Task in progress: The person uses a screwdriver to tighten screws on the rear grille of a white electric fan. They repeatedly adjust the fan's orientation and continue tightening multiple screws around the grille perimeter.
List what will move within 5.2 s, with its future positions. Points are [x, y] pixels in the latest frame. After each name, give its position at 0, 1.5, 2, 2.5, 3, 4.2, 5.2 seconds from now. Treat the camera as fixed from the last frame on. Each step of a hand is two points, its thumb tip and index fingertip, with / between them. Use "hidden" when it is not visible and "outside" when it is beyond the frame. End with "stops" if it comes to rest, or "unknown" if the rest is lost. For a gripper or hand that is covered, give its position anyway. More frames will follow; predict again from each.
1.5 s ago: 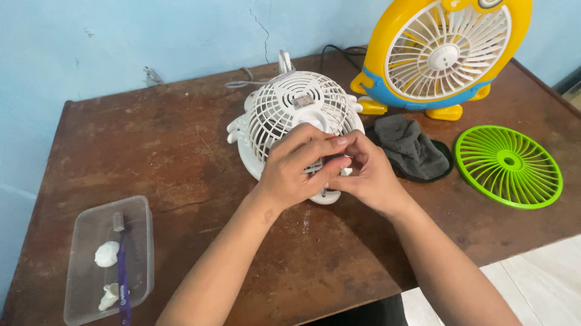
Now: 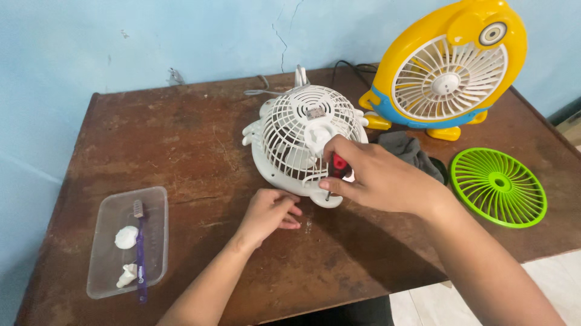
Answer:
white electric fan: [307, 138] [322, 143] stops
left hand: [292, 198]/[299, 197] [301, 171]/[304, 150] [346, 170]/[344, 154] [342, 167]/[341, 151] [341, 171]/[339, 153] [345, 171]/[359, 152] [333, 168]/[342, 152]

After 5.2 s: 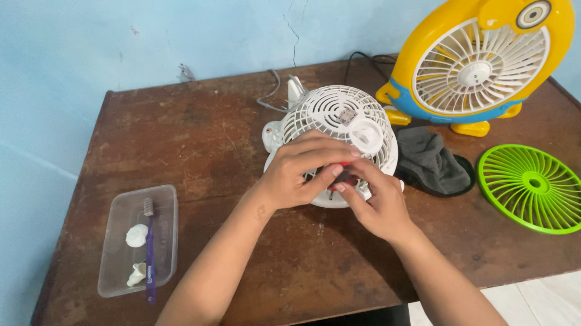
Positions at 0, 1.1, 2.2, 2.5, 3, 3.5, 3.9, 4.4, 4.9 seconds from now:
left hand: [340, 171]/[350, 155] [347, 174]/[353, 157] [351, 180]/[346, 157] [348, 173]/[347, 156] [352, 178]/[354, 157] [349, 172]/[353, 151] [329, 165]/[356, 158] [356, 181]/[344, 159] [357, 181]/[345, 163]
right hand: [340, 186]/[345, 162] [331, 198]/[356, 154] [334, 189]/[363, 155] [338, 188]/[354, 152] [336, 192]/[350, 153] [338, 192]/[351, 151] [339, 190]/[351, 147] [331, 199]/[343, 145] [337, 192]/[342, 161]

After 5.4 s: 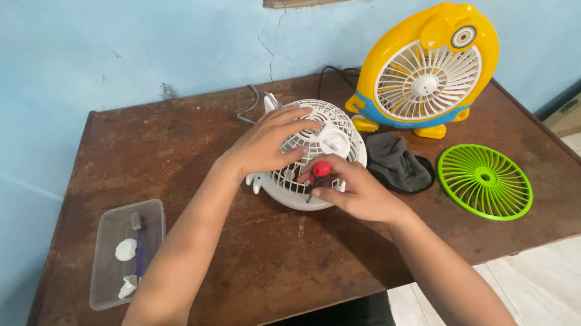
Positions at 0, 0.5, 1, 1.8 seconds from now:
white electric fan: [309, 152] [301, 153] [279, 151] [283, 147]
red and black screwdriver: [318, 179] [349, 177] [337, 142] [293, 162]
left hand: [305, 151]/[318, 127] [302, 158]/[304, 123] [274, 183]/[275, 140] [256, 141]/[259, 130]
right hand: [315, 193]/[307, 172] [348, 168]/[343, 166] [336, 126]/[332, 129] [289, 168]/[290, 152]

